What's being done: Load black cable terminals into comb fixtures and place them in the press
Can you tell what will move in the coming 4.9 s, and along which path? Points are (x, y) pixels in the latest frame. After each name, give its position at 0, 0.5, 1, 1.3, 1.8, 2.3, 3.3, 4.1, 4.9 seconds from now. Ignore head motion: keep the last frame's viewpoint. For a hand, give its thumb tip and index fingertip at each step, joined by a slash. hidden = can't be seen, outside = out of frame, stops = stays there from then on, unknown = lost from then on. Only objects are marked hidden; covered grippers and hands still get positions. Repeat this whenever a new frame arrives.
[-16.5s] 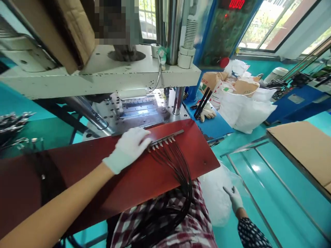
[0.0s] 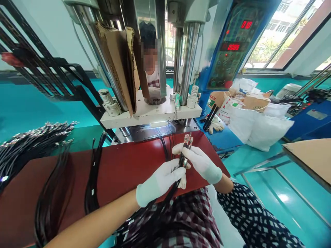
bunch of black cables with metal terminals: (168, 198) (159, 200) (159, 203) (176, 184) (169, 192) (177, 193) (158, 208) (158, 201) (156, 201)
metal comb fixture bar: hidden hidden hidden hidden (161, 137) (137, 152) (158, 143) (152, 153) (152, 152)
left hand: (186, 168)/(189, 172) (179, 167)/(178, 171) (181, 167)/(181, 173) (182, 205)/(181, 199) (155, 139)/(153, 136) (129, 153)/(130, 161) (157, 149)/(155, 159) (152, 149)/(153, 159) (152, 149)/(153, 161)
right hand: (181, 148)/(173, 153) (174, 161)/(177, 160) (178, 151)/(175, 142) (209, 126)/(206, 128) (172, 138)/(168, 144) (177, 151)/(174, 161) (151, 173)/(153, 180) (159, 164)/(157, 170) (153, 171)/(158, 174)

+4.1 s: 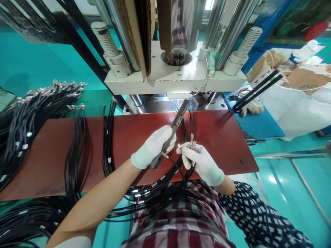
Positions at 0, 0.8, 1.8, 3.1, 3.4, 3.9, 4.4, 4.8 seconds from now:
metal comb fixture bar: (171, 134) (171, 133) (173, 132) (177, 135) (180, 132) (174, 134) (177, 137) (177, 138)
left hand: (173, 129)/(172, 141) (173, 129)/(172, 143) (174, 130)/(172, 142) (178, 136)/(175, 145) (179, 140)/(174, 146) (175, 133)/(175, 143) (177, 136)/(176, 145) (176, 136)/(178, 145)
right hand: (180, 148)/(176, 153) (171, 154)/(178, 158) (174, 155)/(177, 155) (176, 152)/(179, 152) (176, 152)/(179, 154) (180, 144)/(180, 145) (178, 145)/(182, 151) (180, 146)/(181, 149)

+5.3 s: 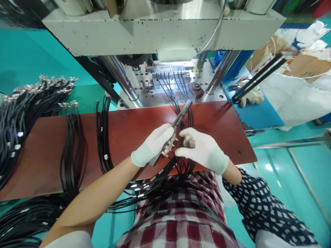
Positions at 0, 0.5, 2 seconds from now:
metal comb fixture bar: (172, 131) (168, 129) (177, 137)
left hand: (174, 128)/(172, 138) (169, 125)/(167, 140) (178, 138)/(174, 147)
right hand: (177, 150)/(181, 141) (192, 143)/(187, 142) (187, 138)/(190, 150)

